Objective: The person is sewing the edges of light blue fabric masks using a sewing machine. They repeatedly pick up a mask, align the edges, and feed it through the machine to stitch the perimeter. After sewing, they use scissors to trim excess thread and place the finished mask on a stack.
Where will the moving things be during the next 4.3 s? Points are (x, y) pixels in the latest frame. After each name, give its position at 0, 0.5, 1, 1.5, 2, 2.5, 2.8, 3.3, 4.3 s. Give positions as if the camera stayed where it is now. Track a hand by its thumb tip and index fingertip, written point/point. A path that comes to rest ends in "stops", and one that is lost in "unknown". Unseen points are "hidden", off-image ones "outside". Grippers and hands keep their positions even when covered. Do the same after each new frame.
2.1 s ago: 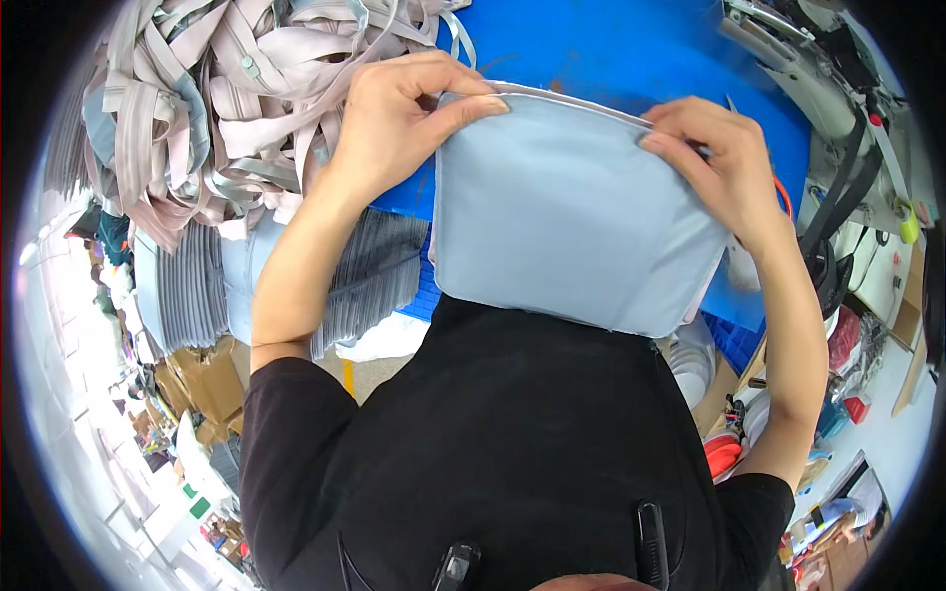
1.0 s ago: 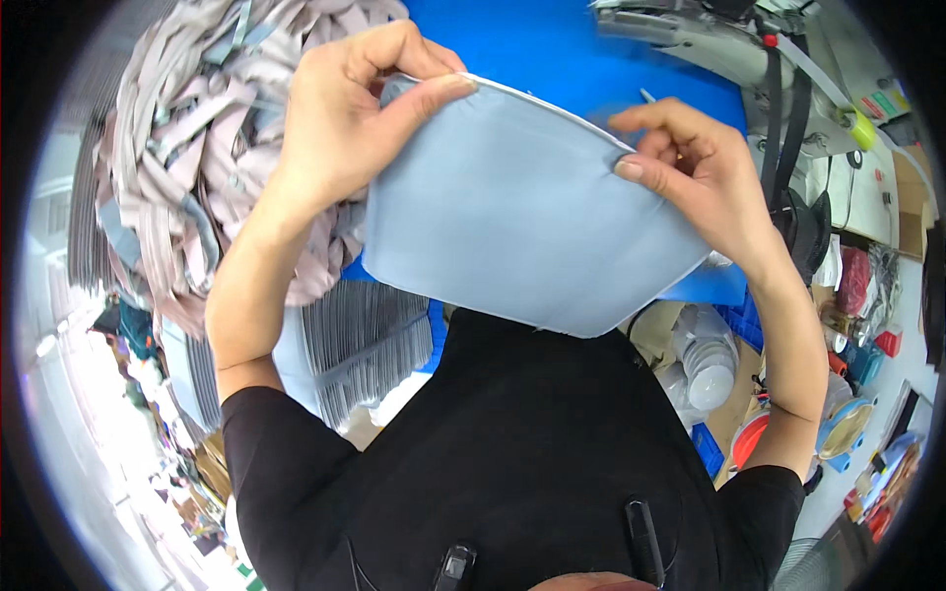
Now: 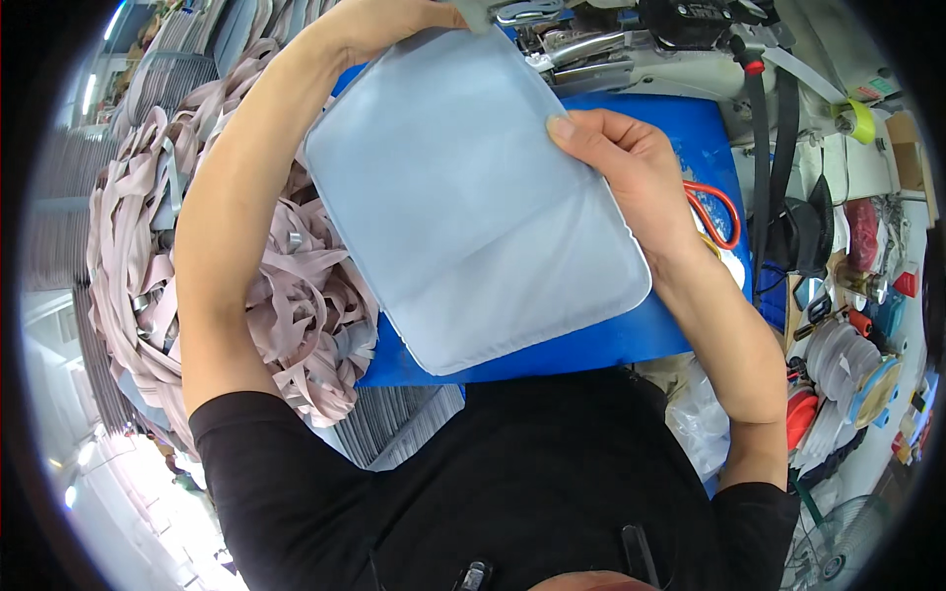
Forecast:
light blue fabric pouch with pink lining: (473, 204) (471, 177) (450, 88) (451, 85) (435, 94) (405, 71) (421, 83) (427, 81) (382, 91)
left hand: (463, 33)/outside (467, 20)/outside (545, 171)/(539, 151) (544, 161)/(564, 155) (529, 182)/(530, 141) (400, 35)/(422, 39) (452, 170)/(444, 145) (539, 219)/(555, 197) (489, 148)/(529, 94)
right hand: (557, 127)/(544, 135) (570, 133)/(554, 137) (564, 96)/(561, 105) (560, 152)/(550, 141) (533, 78)/(528, 77) (525, 77)/(531, 83) (526, 78)/(525, 82) (520, 107)/(518, 98) (541, 109)/(536, 82)

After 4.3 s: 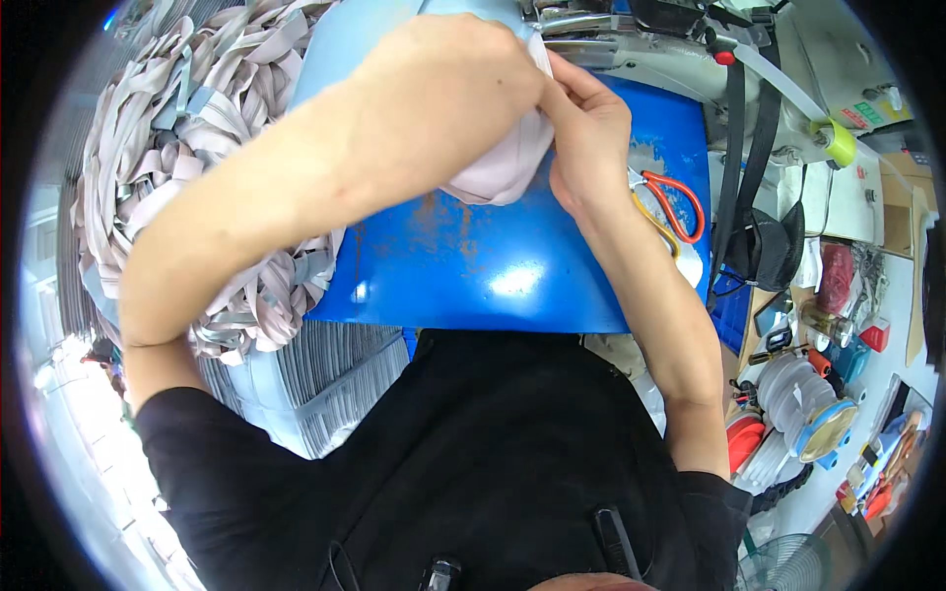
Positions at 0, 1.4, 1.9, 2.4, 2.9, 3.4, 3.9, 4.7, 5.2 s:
light blue fabric pouch with pink lining: (392, 30) (423, 13) (423, 70) (418, 124) (405, 140) (406, 89) (470, 144) (426, 43) (446, 50)
left hand: (471, 90)/(517, 51) (503, 68)/(524, 59) (469, 145)/(505, 118) (401, 59)/(457, 34) (420, 60)/(456, 27) (504, 101)/(521, 71) (553, 264)/(569, 222) (497, 117)/(542, 99) (390, 83)/(469, 37)
right hand: (528, 71)/(530, 51) (527, 65)/(522, 58) (510, 64)/(524, 55) (527, 85)/(519, 60) (521, 61)/(520, 50) (537, 66)/(534, 48) (566, 216)/(561, 183) (539, 99)/(524, 85) (508, 47)/(517, 44)

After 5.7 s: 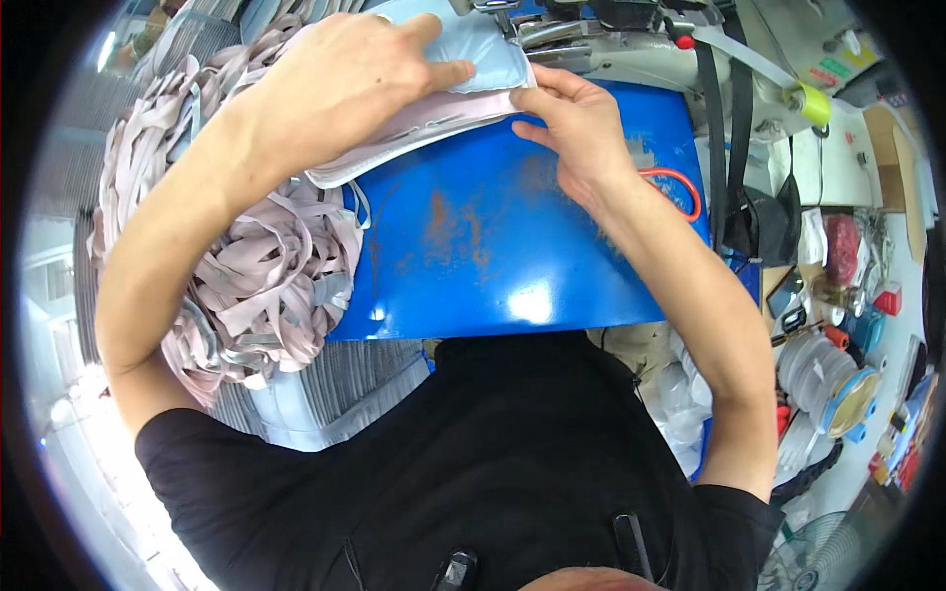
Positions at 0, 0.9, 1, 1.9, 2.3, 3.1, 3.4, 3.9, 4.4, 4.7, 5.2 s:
light blue fabric pouch with pink lining: (443, 77) (401, 119) (397, 115) (376, 86) (412, 62) (354, 145) (326, 80) (410, 161) (460, 172) (450, 169) (435, 147)
left hand: (399, 76)/(465, 56) (508, 108)/(513, 68) (501, 112)/(506, 67) (500, 83)/(523, 69) (431, 104)/(487, 55) (449, 72)/(440, 68) (473, 68)/(486, 51) (527, 86)/(520, 68) (376, 153)/(353, 131) (353, 162)/(329, 130) (335, 127)/(326, 102)
right hand: (515, 90)/(511, 72) (525, 121)/(523, 94) (525, 132)/(524, 102) (517, 79)/(503, 69) (493, 70)/(499, 63) (506, 62)/(507, 61) (507, 63)/(506, 65) (528, 71)/(517, 67) (523, 137)/(520, 113) (533, 104)/(513, 88) (670, 39)/(642, 44)

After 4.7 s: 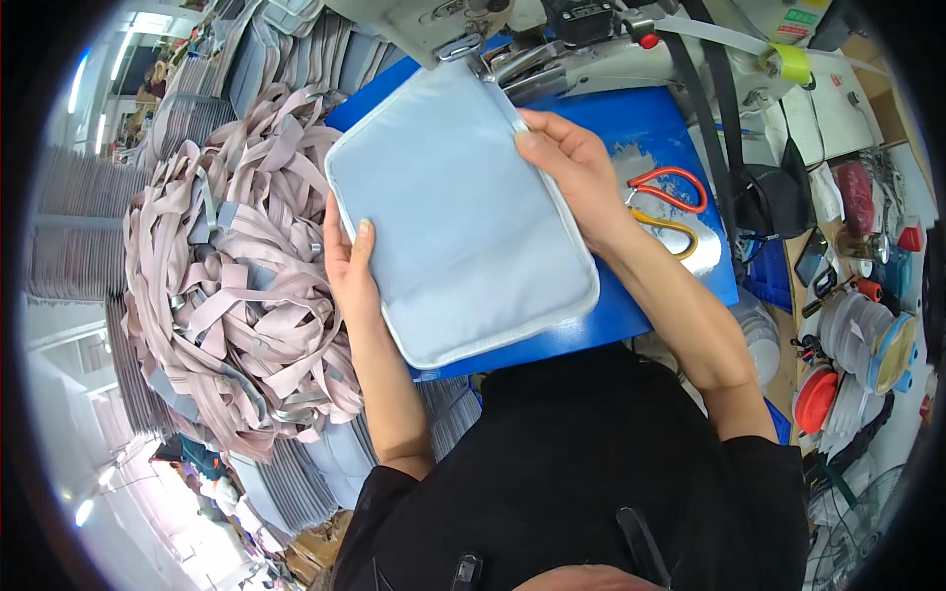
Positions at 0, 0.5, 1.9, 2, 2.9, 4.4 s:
light blue fabric pouch with pink lining: (458, 214) (442, 193) (404, 128) (409, 123) (416, 184) hidden
scissors with red and yellow handles: (640, 194) (640, 194) (640, 194) (640, 194) (620, 225) (599, 185)
left hand: (367, 223)/(339, 194) (344, 192)/(330, 168) (340, 164)/(328, 142) (347, 159)/(335, 137) (391, 236)/(366, 218) unknown
right hand: (520, 138)/(500, 125) (633, 40)/(610, 51) unknown

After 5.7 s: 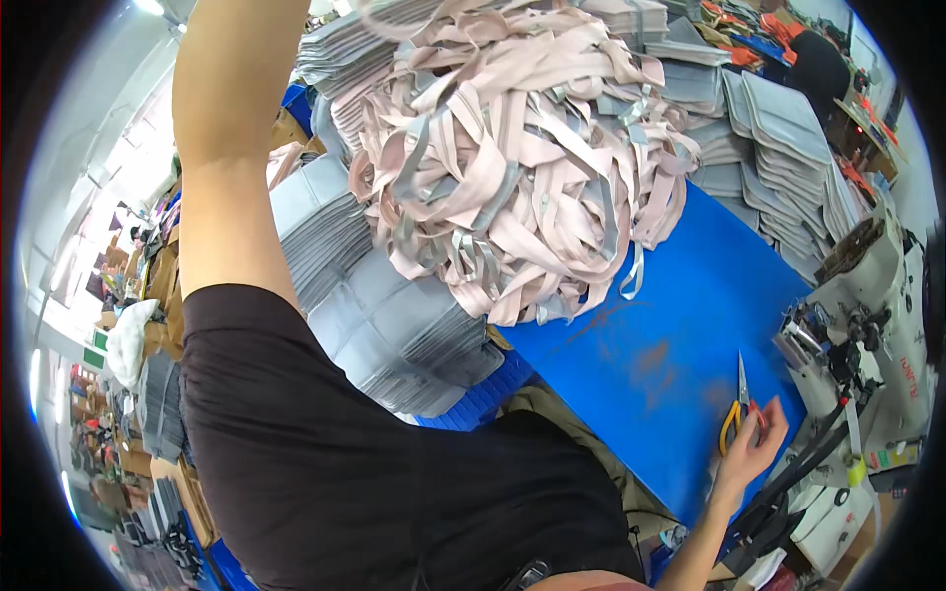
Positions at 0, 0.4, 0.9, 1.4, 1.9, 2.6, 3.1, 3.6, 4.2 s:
pink zipper loop: hidden (710, 315) (689, 401) (688, 386) (728, 361) (721, 371) (724, 353) (726, 357) (698, 477)
light blue panel with mesh pocket: hidden hidden hidden (612, 235) (671, 410) (670, 401) (676, 396) (678, 395) (701, 368)
right hand: (754, 414)/(775, 396) (748, 311)/(761, 288) (716, 392)/(692, 392) (699, 399)/(688, 380) (705, 427)/(691, 409) (705, 411)/(700, 408) (703, 416)/(703, 407) (708, 416)/(704, 417) (735, 388)/(726, 387)

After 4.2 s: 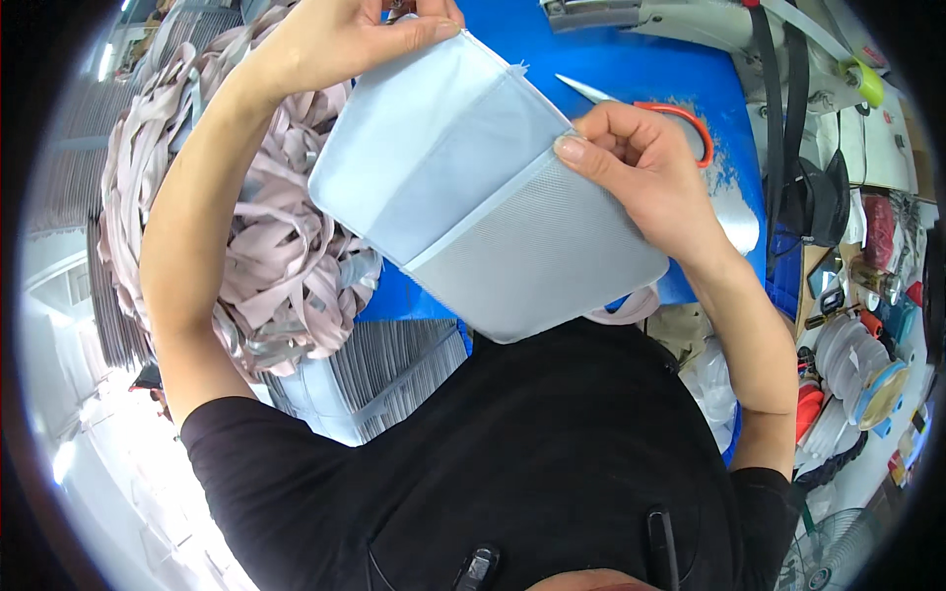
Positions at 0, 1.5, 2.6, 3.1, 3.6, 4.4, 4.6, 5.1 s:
pink zipper loop: (628, 307) (573, 226) (578, 147) (553, 86) (566, 104) (587, 138) (561, 99) (548, 74)
light blue panel with mesh pocket: (480, 189) (472, 96) (463, 21) outside (404, 92) (452, 35) (469, 4) outside
left hand: (448, 36)/(422, 39) outside (439, 102)/(560, 65) (436, 15)/outside (547, 55)/(561, 10) (455, 109)/(554, 61) (426, 59)/(546, 20) (417, 21)/outside
right hand: (562, 149)/(558, 153) (558, 9)/(543, 15) (578, 72)/(561, 44) (557, 31)/(542, 21) (553, 30)/(540, 21) (590, 78)/(564, 49) (567, 42)/(549, 19) (562, 30)/(544, 14)

